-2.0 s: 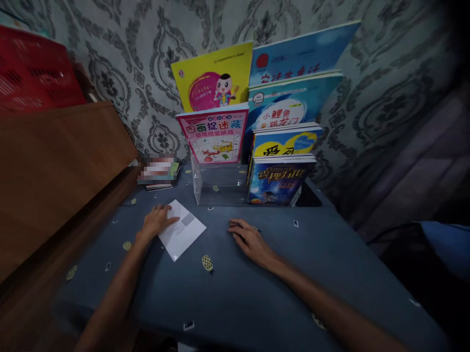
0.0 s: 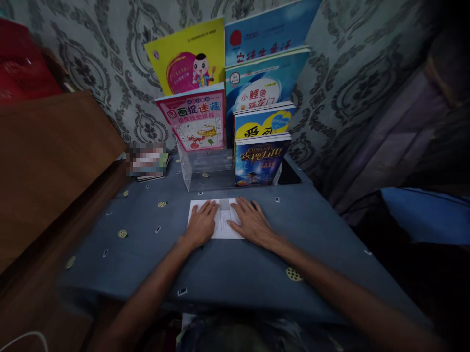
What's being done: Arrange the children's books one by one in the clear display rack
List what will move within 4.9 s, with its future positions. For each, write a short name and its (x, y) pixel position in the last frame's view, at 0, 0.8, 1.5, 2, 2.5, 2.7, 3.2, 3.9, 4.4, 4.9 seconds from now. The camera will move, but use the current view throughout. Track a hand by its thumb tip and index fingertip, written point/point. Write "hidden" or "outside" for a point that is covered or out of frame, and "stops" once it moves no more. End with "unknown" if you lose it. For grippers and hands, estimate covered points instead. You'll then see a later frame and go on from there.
thin white booklet with grey markings: (220, 218) (216, 218) (217, 219) (221, 217) (221, 215) (219, 218) (212, 212) (212, 212) (220, 252) (224, 264)
left hand: (210, 218)/(219, 206) (190, 213)/(198, 206) (175, 240)/(189, 237) (219, 220)/(227, 218) (244, 229)/(259, 229) (240, 243)/(260, 240) (226, 254)/(235, 236) (193, 235)/(195, 221) (199, 301)/(197, 248) (197, 271)/(207, 264)
right hand: (229, 220)/(230, 206) (229, 220)/(230, 206) (228, 219)/(229, 207) (246, 195)/(238, 189) (246, 196)/(238, 191) (246, 197)/(238, 192) (239, 213)/(235, 203) (236, 216)/(232, 206) (253, 295)/(245, 258) (267, 288)/(257, 282)

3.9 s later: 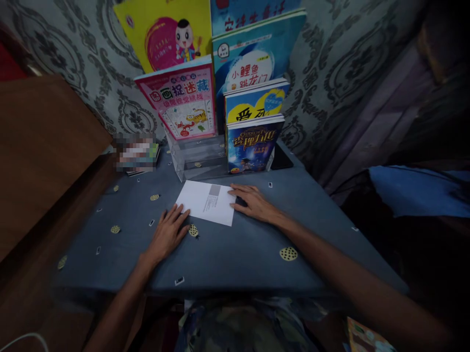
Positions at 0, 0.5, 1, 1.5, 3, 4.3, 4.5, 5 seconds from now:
thin white booklet with grey markings: (206, 201) (216, 240) (220, 252) (208, 207) (213, 210) (212, 206) stops
left hand: (188, 226)/(190, 211) (197, 288)/(193, 238) (193, 260)/(203, 253) (189, 205)/(188, 203) (193, 203)/(195, 192) (216, 237)/(234, 234) (200, 227)/(209, 216) (196, 226)/(204, 214)
right hand: (231, 204)/(226, 194) (249, 278)/(240, 244) (263, 271)/(252, 266) (218, 190)/(219, 194) (220, 193)/(216, 183) (222, 193)/(220, 182) (222, 195)/(220, 184) (202, 228)/(192, 211)

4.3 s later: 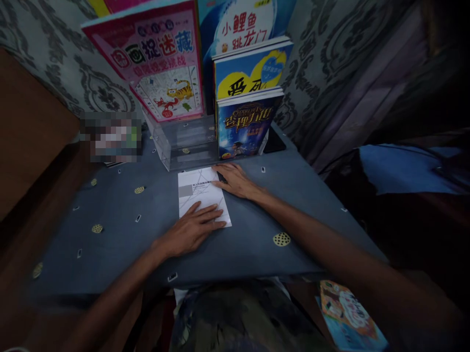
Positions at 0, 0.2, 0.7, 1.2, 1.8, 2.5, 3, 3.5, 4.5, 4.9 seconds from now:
left hand: (209, 229)/(228, 224) (191, 220)/(200, 207) (187, 219)/(195, 205) (187, 219)/(194, 204) (211, 201)/(200, 198) (218, 203)/(205, 199) (219, 205)/(207, 201) (207, 197)/(208, 206) (190, 197)/(189, 199) unknown
right hand: (213, 181)/(210, 170) (213, 183)/(210, 171) (193, 220)/(182, 204) (213, 212)/(210, 194) (220, 208)/(214, 210) (234, 176)/(226, 181) (232, 176)/(226, 183) (235, 175)/(229, 181) (225, 185)/(223, 189) (223, 185)/(222, 189)

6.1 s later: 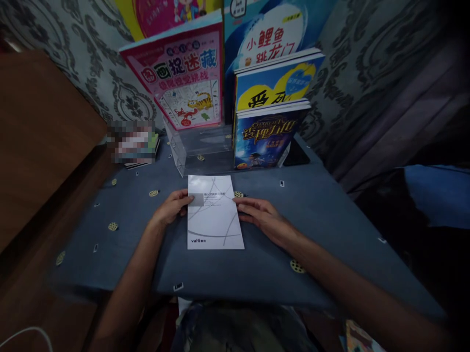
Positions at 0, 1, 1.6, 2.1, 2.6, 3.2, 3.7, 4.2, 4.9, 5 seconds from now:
thin white booklet with grey markings: (214, 210) (213, 180) (213, 170) (213, 171) (206, 165) (189, 125) (182, 95) (174, 61) (179, 68) (181, 75)
left hand: (199, 198)/(199, 197) (195, 174)/(201, 169) (199, 178)/(200, 171) (199, 177)/(201, 171) (193, 172)/(194, 166) (173, 137)/(176, 134) (168, 113)/(169, 108) (159, 90)/(160, 80) (161, 87)/(160, 77) (165, 93)/(164, 83)
right hand: (236, 205)/(230, 202) (233, 179)/(235, 181) (233, 175)/(231, 178) (234, 178)/(231, 182) (228, 173)/(227, 178) (213, 134)/(215, 138) (210, 107)/(211, 109) (209, 88)/(208, 88) (207, 77)/(202, 78) (207, 76)/(203, 75)

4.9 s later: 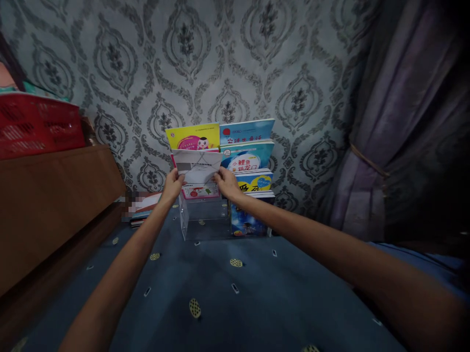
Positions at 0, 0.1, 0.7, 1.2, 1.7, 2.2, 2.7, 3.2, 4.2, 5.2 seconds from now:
thin white booklet with grey markings: (198, 169) (198, 172) (200, 181) stops
left hand: (185, 176)/(186, 171) (186, 179)/(187, 174) (186, 186)/(187, 186) (185, 185)/(179, 178) (183, 183)/(180, 183) (182, 186)/(180, 185) (174, 200)/(171, 195) (149, 218)/(144, 206) (148, 221)/(149, 214) (143, 224)/(150, 211)
right hand: (213, 175)/(210, 174) (214, 174)/(211, 174) (217, 169)/(213, 171) (216, 169)/(212, 171) (223, 169)/(218, 159) (222, 178)/(218, 170) unknown

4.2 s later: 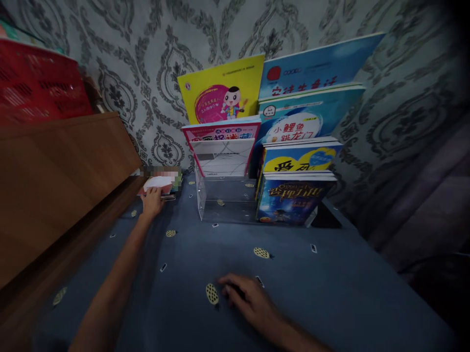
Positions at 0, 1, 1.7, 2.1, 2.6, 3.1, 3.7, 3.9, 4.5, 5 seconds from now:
reddish-brown and white book: (159, 183) (159, 188) (161, 205) (164, 226) (168, 243) (178, 275) (209, 307) (229, 315) (229, 304) (237, 303)
left hand: (163, 198)/(164, 190) (158, 201)/(165, 187) (159, 222)/(167, 209) (159, 242)/(170, 227) (164, 262)/(176, 245) (168, 303)/(185, 277) (180, 320)/(207, 308) (197, 319)/(220, 314) (189, 284)/(214, 277) (211, 281)/(219, 271)
right hand: (224, 285)/(215, 286) (224, 286)/(215, 286) (222, 287)/(215, 288) (223, 287)/(215, 288) (223, 287)/(215, 286) (229, 281)/(218, 277) (235, 279)/(226, 268) (247, 285)/(237, 265) (237, 288)/(226, 270) (248, 286)/(242, 259)

